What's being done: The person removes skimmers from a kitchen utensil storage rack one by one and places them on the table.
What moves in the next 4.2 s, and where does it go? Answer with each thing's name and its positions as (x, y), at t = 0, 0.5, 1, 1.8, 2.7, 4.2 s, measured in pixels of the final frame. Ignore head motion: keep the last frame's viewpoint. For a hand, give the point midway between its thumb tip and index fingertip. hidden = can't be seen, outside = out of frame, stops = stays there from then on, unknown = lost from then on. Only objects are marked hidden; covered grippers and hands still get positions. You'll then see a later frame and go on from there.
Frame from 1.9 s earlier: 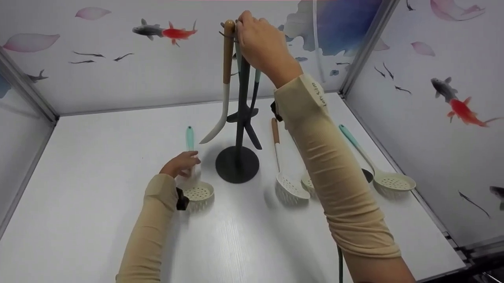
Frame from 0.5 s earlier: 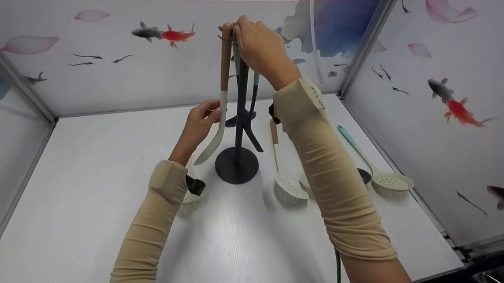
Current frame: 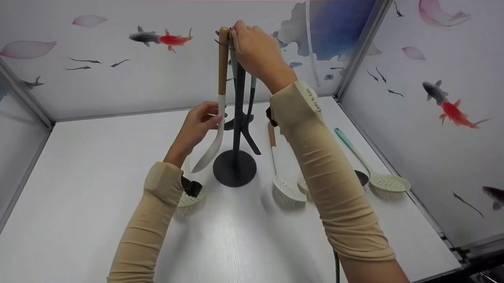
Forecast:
white skimmer with wooden handle: (221, 101) (215, 99) (206, 102) (148, 130) (144, 154) (152, 169)
left hand: (227, 114) (223, 111) (212, 113) (158, 134) (146, 152) (157, 170)
right hand: (237, 38) (238, 38) (236, 38) (237, 36) (236, 39) (228, 47)

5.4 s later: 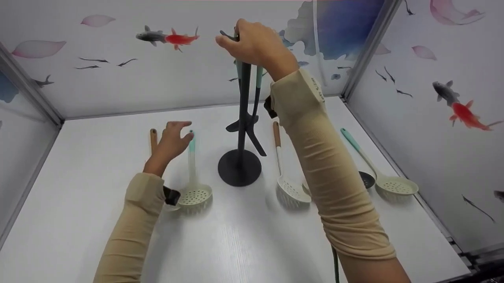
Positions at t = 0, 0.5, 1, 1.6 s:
black skimmer with teal handle: (239, 83) (235, 86) (224, 93) (220, 102)
black skimmer with teal handle: (257, 98) (254, 94) (243, 88) (230, 86)
left hand: (196, 130) (223, 101) (228, 93) (226, 102)

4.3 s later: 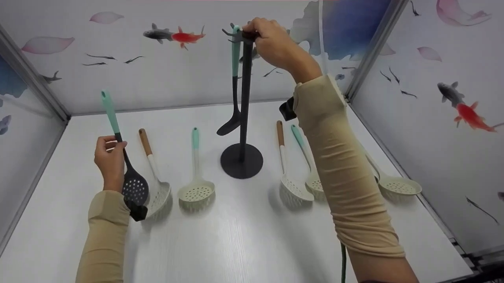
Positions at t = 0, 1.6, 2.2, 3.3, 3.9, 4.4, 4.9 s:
white skimmer with wooden handle: (154, 171) (154, 171) (165, 166) (163, 167) (168, 165) (168, 158) (168, 158)
black skimmer with teal handle: (121, 146) hidden (131, 165) stops

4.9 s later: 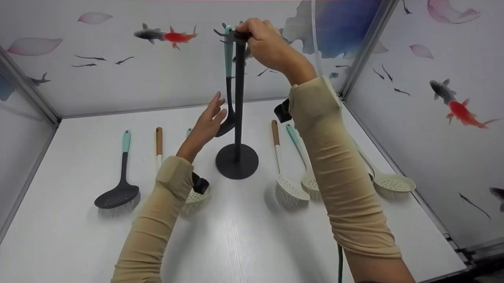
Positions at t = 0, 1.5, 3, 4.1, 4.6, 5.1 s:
black skimmer with teal handle: (228, 83) (216, 88) (117, 111) (56, 166) (70, 196) (81, 181)
left hand: (227, 103) (220, 105) (129, 119) (61, 169) (86, 197) (94, 179)

